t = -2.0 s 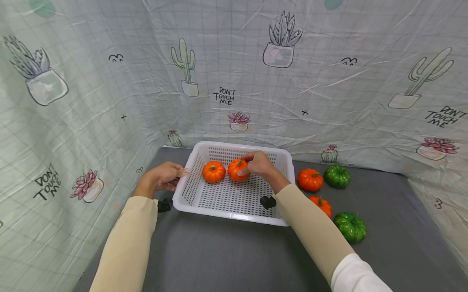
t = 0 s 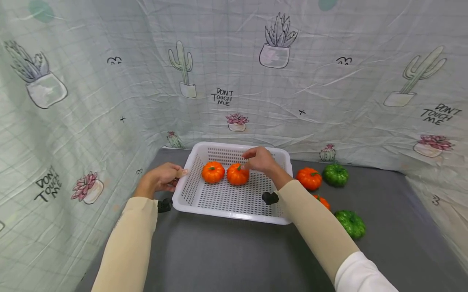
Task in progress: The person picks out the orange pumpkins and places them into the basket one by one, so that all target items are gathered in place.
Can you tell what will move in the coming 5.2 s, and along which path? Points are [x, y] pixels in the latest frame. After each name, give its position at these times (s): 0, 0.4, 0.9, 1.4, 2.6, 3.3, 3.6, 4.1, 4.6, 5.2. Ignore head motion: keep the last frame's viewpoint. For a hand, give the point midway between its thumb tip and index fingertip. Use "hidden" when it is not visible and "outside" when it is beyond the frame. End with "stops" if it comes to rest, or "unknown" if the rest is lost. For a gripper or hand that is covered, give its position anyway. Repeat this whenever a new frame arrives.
orange pumpkin: [322, 203] [322, 203] [322, 203] [322, 203] [322, 203] [319, 206] [319, 207] [321, 209] [321, 211] [316, 211]
right hand: [240, 162] [248, 157] [267, 156] [286, 163] [321, 198] [317, 206] [316, 206] [318, 207] [320, 208] [311, 207]

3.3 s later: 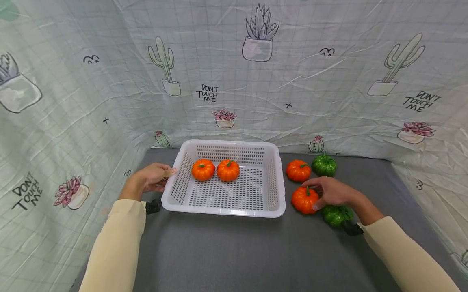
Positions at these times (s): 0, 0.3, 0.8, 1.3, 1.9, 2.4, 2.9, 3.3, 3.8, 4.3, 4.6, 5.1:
orange pumpkin: [305, 200] [304, 200] [305, 203] [304, 205] [297, 205] [285, 203] [271, 201] [259, 198] [250, 194] [239, 193] [234, 193] [225, 191]
right hand: [306, 199] [305, 199] [307, 200] [308, 201] [299, 200] [289, 198] [276, 196] [265, 194] [255, 190] [244, 190] [238, 189] [228, 187]

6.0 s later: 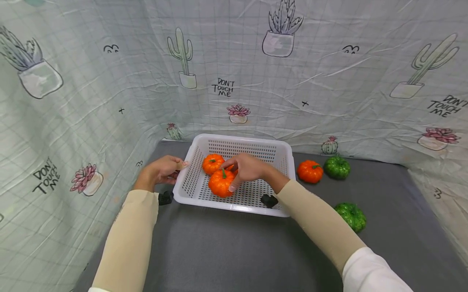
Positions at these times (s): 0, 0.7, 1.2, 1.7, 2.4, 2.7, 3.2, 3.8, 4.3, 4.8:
orange pumpkin: [222, 183] [214, 183] [212, 183] [212, 184] [211, 187] stops
right hand: [222, 180] [214, 180] [212, 180] [211, 182] [209, 185] [210, 186] [209, 185] [231, 164] [263, 151] [296, 150]

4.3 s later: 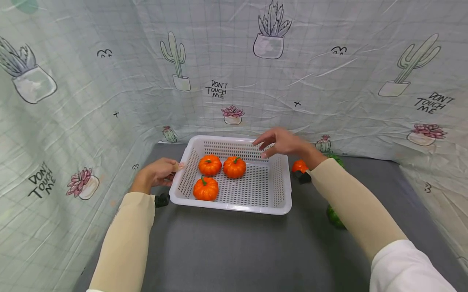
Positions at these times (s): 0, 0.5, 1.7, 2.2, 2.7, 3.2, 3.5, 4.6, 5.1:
orange pumpkin: [300, 167] [300, 167] [305, 170] [303, 169] [306, 169] [307, 169] [306, 167] [289, 169] [283, 170]
right hand: [256, 151] [289, 150] [305, 168] [303, 168] [307, 168] [307, 168] [307, 167] [290, 169] [283, 170]

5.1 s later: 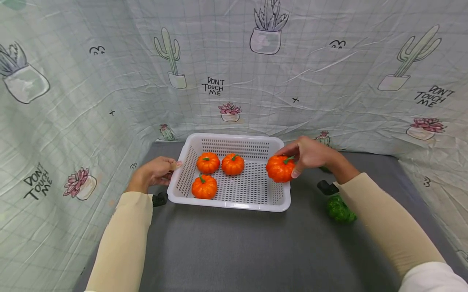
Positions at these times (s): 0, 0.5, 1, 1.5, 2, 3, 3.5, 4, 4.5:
orange pumpkin: [281, 168] [272, 170] [262, 172] [256, 174] [249, 176] [238, 179] [235, 181] [234, 184] [234, 186]
right hand: [281, 168] [271, 169] [261, 172] [255, 173] [248, 173] [236, 176] [233, 180] [233, 181] [233, 184]

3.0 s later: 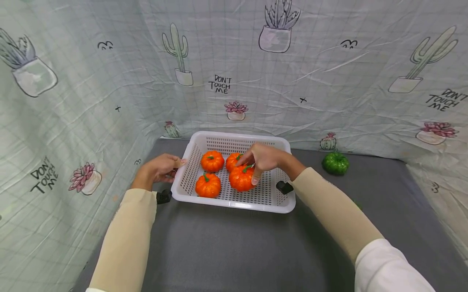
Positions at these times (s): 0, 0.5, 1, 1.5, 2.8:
orange pumpkin: [243, 178] [240, 181] [239, 184] [239, 186] [238, 190]
right hand: [241, 175] [238, 179] stops

